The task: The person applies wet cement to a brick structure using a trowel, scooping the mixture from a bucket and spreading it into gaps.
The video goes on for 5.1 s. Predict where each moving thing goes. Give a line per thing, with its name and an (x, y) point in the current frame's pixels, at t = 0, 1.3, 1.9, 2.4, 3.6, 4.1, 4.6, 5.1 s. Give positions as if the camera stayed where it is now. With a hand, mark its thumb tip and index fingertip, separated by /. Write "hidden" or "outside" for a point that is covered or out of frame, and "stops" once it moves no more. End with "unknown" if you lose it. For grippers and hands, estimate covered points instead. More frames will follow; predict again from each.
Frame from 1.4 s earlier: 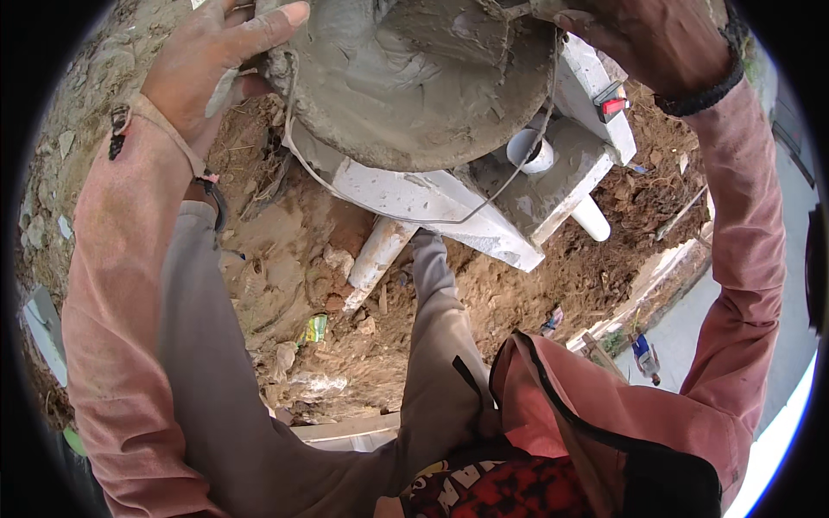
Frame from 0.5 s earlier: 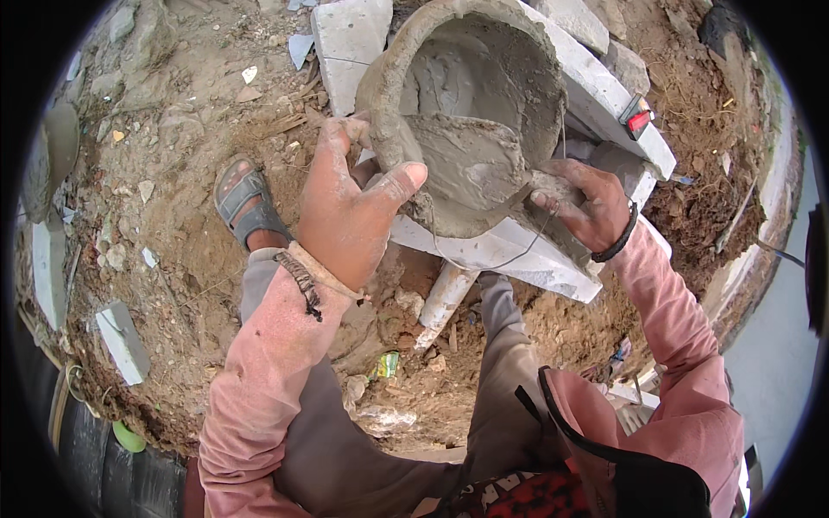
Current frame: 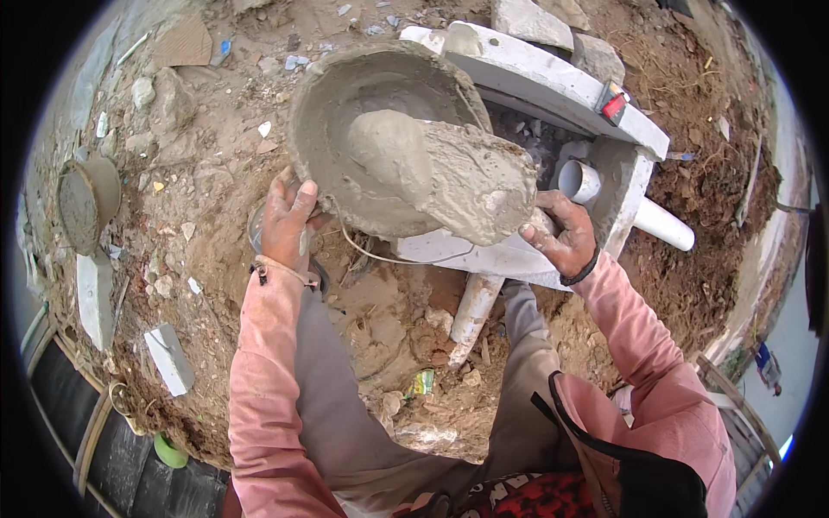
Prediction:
cement-coated bucket with wire handle: (386, 140) (354, 151) (376, 152) stops
wooden-handled trowel: (473, 185) (580, 147) (569, 144) hidden hidden hidden hidden hidden
left hand: (311, 178)/(299, 166) (335, 247)/(304, 236) (312, 264)/(274, 246) (301, 280)/(260, 260) (293, 307)/(245, 267) (313, 288)/(253, 268) (299, 289)/(242, 267) (300, 286)/(276, 261)
right hand: (522, 234)/(524, 203) (565, 162)/(567, 165) (589, 166)/(586, 160) (580, 157)/(579, 151) (573, 139)/(570, 132) (567, 146)/(566, 141) (585, 145)/(584, 139) (586, 143)/(585, 136)

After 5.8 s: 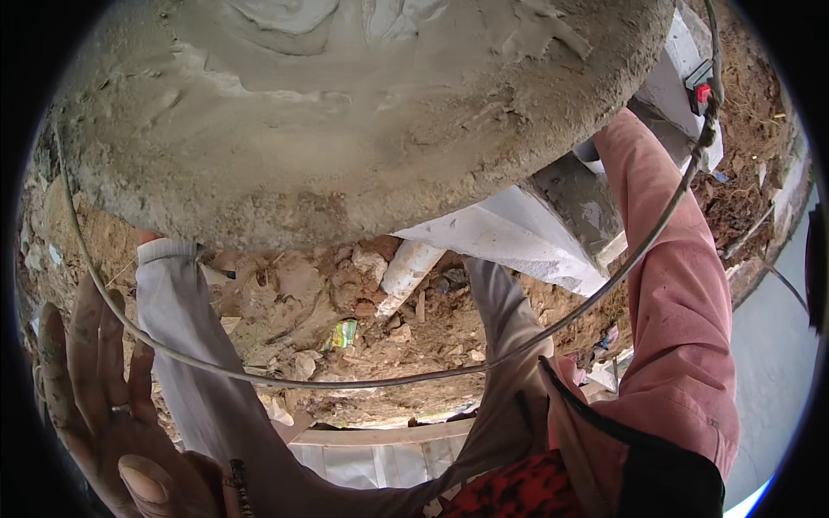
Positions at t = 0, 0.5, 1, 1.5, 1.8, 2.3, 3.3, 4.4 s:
cement-coated bucket with wire handle: (356, 97) (356, 97) (356, 97) outside outside outside outside (508, 59)
wooden-handled trowel: hidden hidden (735, 145) (446, 108) (631, 169) (598, 140) (640, 107) (504, 150)
left hand: (109, 448)/(57, 294) (91, 415)/(61, 279) (120, 250)/(118, 159) (233, 267)/(123, 153) (179, 218)/(116, 132) (83, 203)/(82, 139) (85, 216)/(84, 149) (402, 277)/(376, 122)
right hand: (585, 109)/(587, 104) (662, 136)/(660, 128) (745, 315)/(769, 245) (635, 201)/(618, 97) (655, 315)/(673, 210) (580, 248)/(590, 209) (645, 117)/(637, 117) (581, 246)/(575, 179)

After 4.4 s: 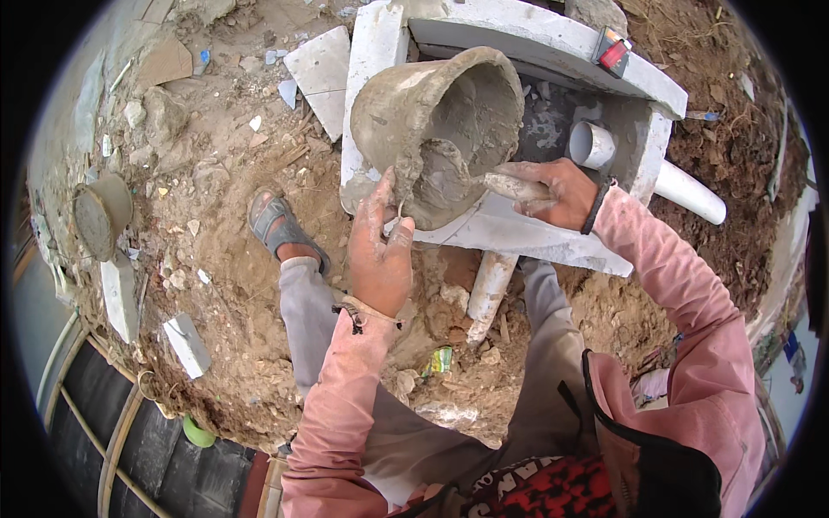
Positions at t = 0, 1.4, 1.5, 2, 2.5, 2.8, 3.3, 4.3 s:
cement-coated bucket with wire handle: (438, 136) (362, 121) (350, 127) (354, 127) (356, 124) (360, 123) (402, 115) (346, 147)
wooden-handled trowel: (453, 175) (606, 112) (594, 106) (560, 75) (562, 89) (569, 80) (431, 100) (523, 150)
left hand: (402, 224)/(385, 180) (300, 224)/(271, 201) (294, 230)/(265, 206) (299, 226)/(272, 204) (299, 226)/(272, 204) (305, 224)/(278, 198) (381, 222)/(334, 185) (287, 241)/(260, 213)
right hand: (522, 209)/(499, 174) (606, 137)/(610, 131) (598, 129)/(602, 121) (564, 93)/(563, 98) (563, 104)/(563, 107) (584, 115)/(577, 111) (534, 128)/(504, 93) (564, 225)/(561, 191)

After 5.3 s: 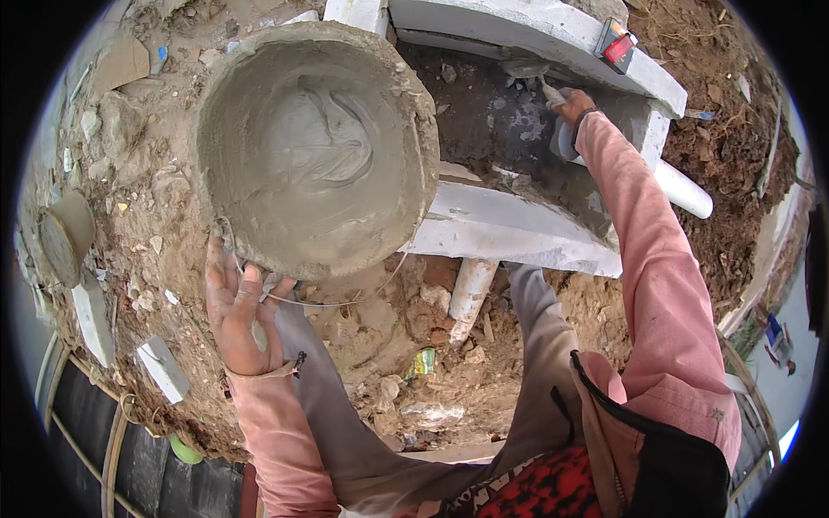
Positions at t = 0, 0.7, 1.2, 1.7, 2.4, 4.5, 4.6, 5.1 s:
cement-coated bucket with wire handle: (317, 149) (316, 149) (314, 152) (313, 157) (317, 150) (297, 170) stops
wooden-handled trowel: (531, 71) (529, 62) (540, 61) (515, 72) (480, 38) (493, 63) (477, 51) (450, 46)
left hand: (254, 269)/(221, 239) (255, 269)/(230, 235) (261, 270)/(236, 238) (258, 270)/(235, 237) (259, 268)/(235, 232) (265, 298)/(231, 270) (266, 299)/(231, 269) (261, 301)/(226, 262)
right hand: (551, 100)/(555, 94) (569, 115)/(562, 113) (583, 98)/(580, 105) (539, 92)/(546, 88) (547, 115)/(536, 94) (517, 99)/(519, 93) (492, 81)/(498, 77) (484, 88)/(483, 87)

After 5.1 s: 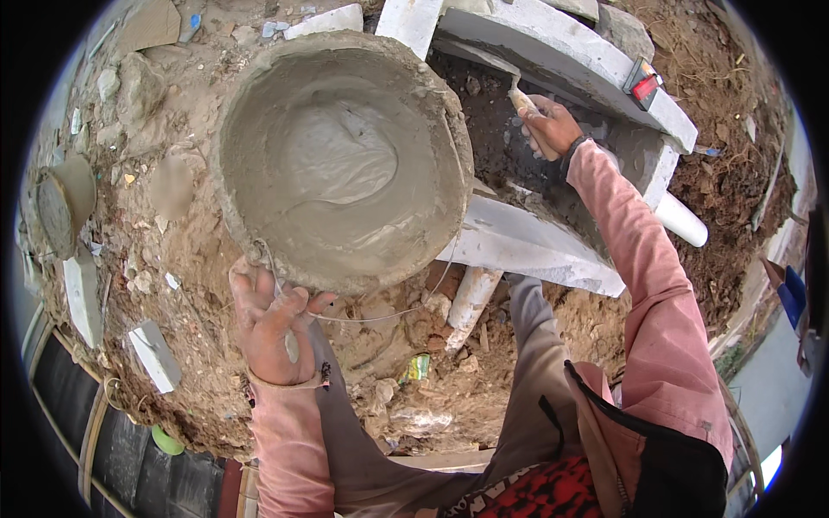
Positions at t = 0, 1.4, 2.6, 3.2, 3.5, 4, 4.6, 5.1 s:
cement-coated bucket with wire handle: (345, 162) (425, 162) (347, 164) (353, 158) (357, 158) (366, 154) stops
wooden-handled trowel: (492, 62) (456, 219) (507, 78) (490, 49) (497, 39) (488, 55) (495, 82) (476, 51)
left hand: (299, 293)/(258, 247) (434, 298)/(386, 246) (316, 293)/(266, 248) (318, 292)/(264, 248) (323, 291)/(266, 241) (329, 288)/(279, 242) (331, 288)/(277, 238) (330, 289)/(271, 237)
right hand: (520, 107)/(517, 105) (546, 248)/(522, 211) (533, 123)/(532, 110) (510, 94)/(511, 76) (530, 75)/(525, 66) (524, 107)/(519, 76) (515, 129)/(523, 111) (509, 107)/(511, 84)

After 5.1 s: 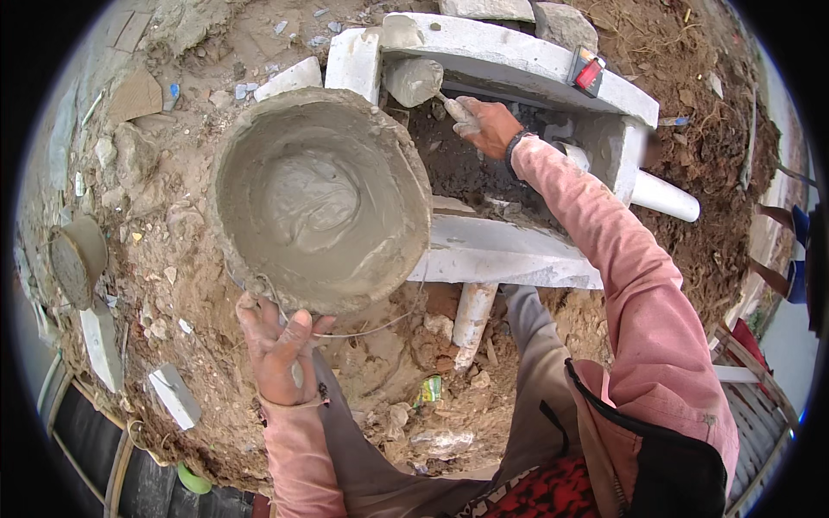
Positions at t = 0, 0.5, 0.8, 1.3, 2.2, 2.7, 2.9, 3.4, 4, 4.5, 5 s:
cement-coated bucket with wire handle: (320, 201) (321, 200) (325, 197) (324, 198) (323, 199) (365, 195) (376, 197) (330, 200) (320, 207) stops
wooden-handled trowel: (418, 83) (422, 74) (408, 81) (435, 90) (452, 102) (399, 168) (412, 221) (431, 247) (425, 100) stops
left hand: (304, 315)/(256, 278) (303, 313)/(255, 277) (307, 311)/(260, 274) (305, 311)/(258, 272) (308, 313)/(259, 276) (399, 313)/(346, 275) (410, 316)/(365, 282) (330, 321)/(270, 286) (308, 324)/(253, 299) (314, 320)/(258, 292) (312, 320)/(257, 288)
right hand: (458, 128)/(457, 106) (490, 138)/(485, 100) (449, 131)/(448, 104) (460, 133)/(460, 119) (500, 171)/(501, 140) (525, 197)/(495, 164) (500, 245)/(462, 220) (518, 277)/(507, 236) (448, 125)/(451, 109) (456, 131)/(453, 119) (456, 137)/(456, 125)

